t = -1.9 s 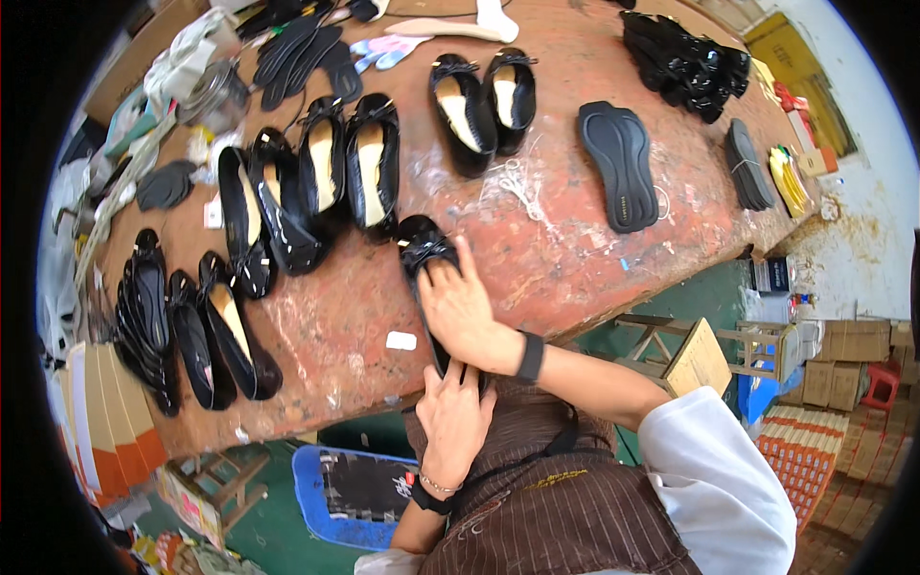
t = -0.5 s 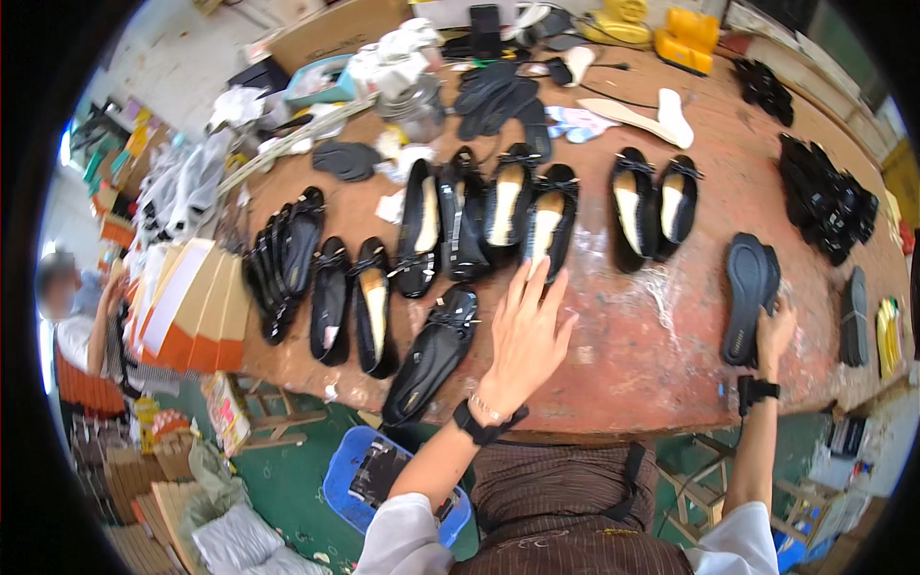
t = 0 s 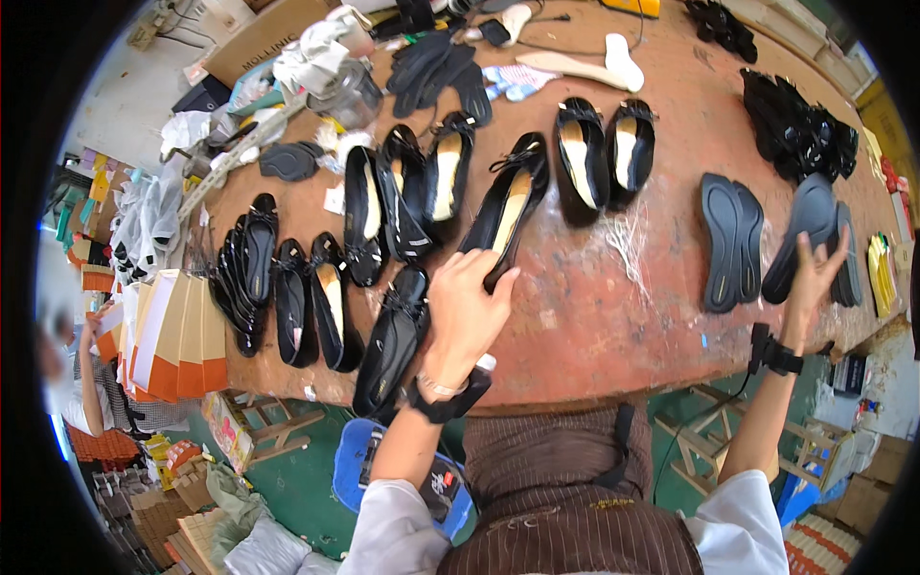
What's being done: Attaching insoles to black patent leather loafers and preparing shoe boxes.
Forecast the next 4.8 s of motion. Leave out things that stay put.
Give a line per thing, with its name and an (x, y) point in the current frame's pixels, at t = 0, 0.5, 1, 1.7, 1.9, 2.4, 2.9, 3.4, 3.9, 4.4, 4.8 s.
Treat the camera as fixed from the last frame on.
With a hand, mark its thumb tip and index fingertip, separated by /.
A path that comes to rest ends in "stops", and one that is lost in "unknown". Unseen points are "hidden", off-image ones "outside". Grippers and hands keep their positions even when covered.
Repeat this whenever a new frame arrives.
black patent loafer with bow: (506, 206) (515, 349) (492, 354) (516, 345) (513, 347) (540, 326) (535, 319) stops
black cushioned insole: (801, 237) (698, 322) (542, 347) (524, 353) (518, 350) (533, 332) (531, 336) (531, 342) (532, 329) (528, 329) (536, 333)
left hand: (512, 275)/(496, 269) (481, 403)/(446, 357) (494, 407)/(391, 353) (490, 413)/(420, 343) (468, 384)/(456, 360) (538, 404)/(517, 373) (558, 411)/(549, 372) (556, 414)/(547, 375) (549, 411)/(543, 387) stops
right hand: (805, 234)/(837, 226) (740, 283)/(721, 288) (525, 374)/(506, 339) (486, 396)/(451, 384) (487, 394)/(464, 384) (550, 266)/(557, 234) (552, 334)/(539, 298) (546, 347)/(532, 310) (531, 323)/(531, 302) (538, 361)/(544, 318) (544, 362)/(542, 313)

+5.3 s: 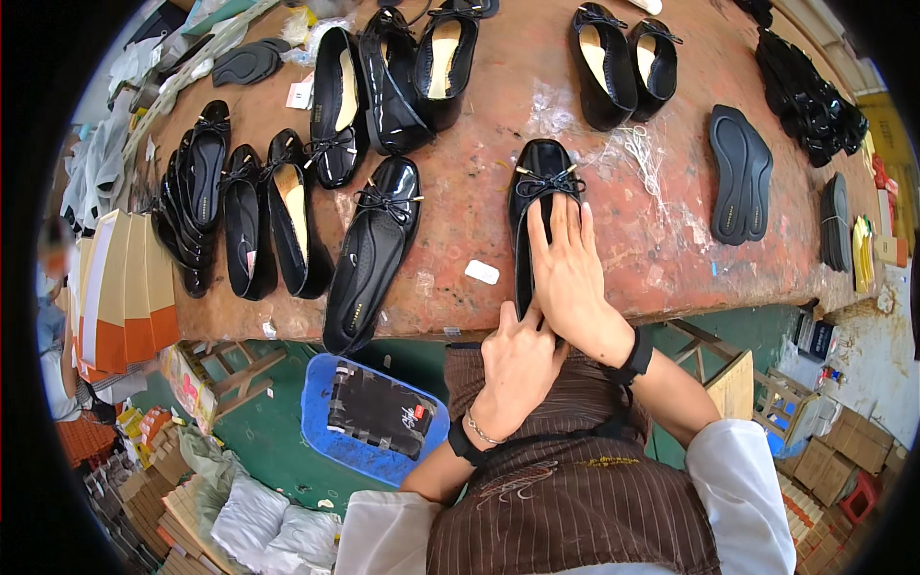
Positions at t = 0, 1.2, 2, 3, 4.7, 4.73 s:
black patent loafer with bow: (542, 223) (372, 255) stops
black patent loafer with bow: (296, 213) (296, 213) (347, 226) (506, 287) (552, 238) (547, 239)
black cushioned insole: (535, 252) (366, 273) stops
black cushioned insole: (732, 174) (797, 185) (785, 267) (575, 270) (563, 282) (546, 270)
left hand: (559, 340)/(552, 309) (359, 311)/(349, 307) (277, 358)/(292, 296) (489, 339)/(429, 275) (567, 350)/(556, 326) (566, 350)/(555, 325)
right hand: (541, 233)/(539, 197) (794, 191)/(795, 189) (810, 230)/(796, 186) (545, 304)/(525, 289) (565, 288)/(553, 268) (563, 281)/(552, 263)

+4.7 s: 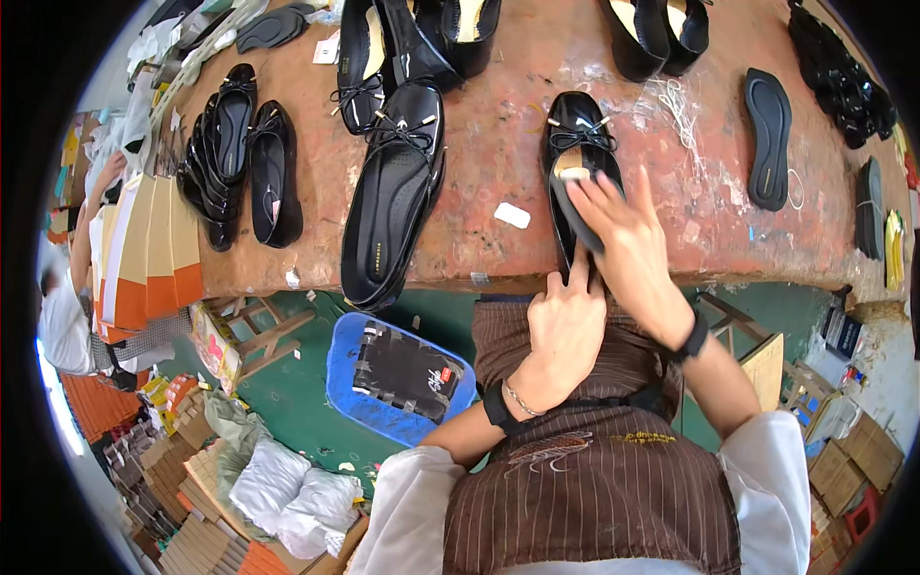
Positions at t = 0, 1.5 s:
right hand: (596, 228)/(585, 208) (585, 174)/(586, 161)

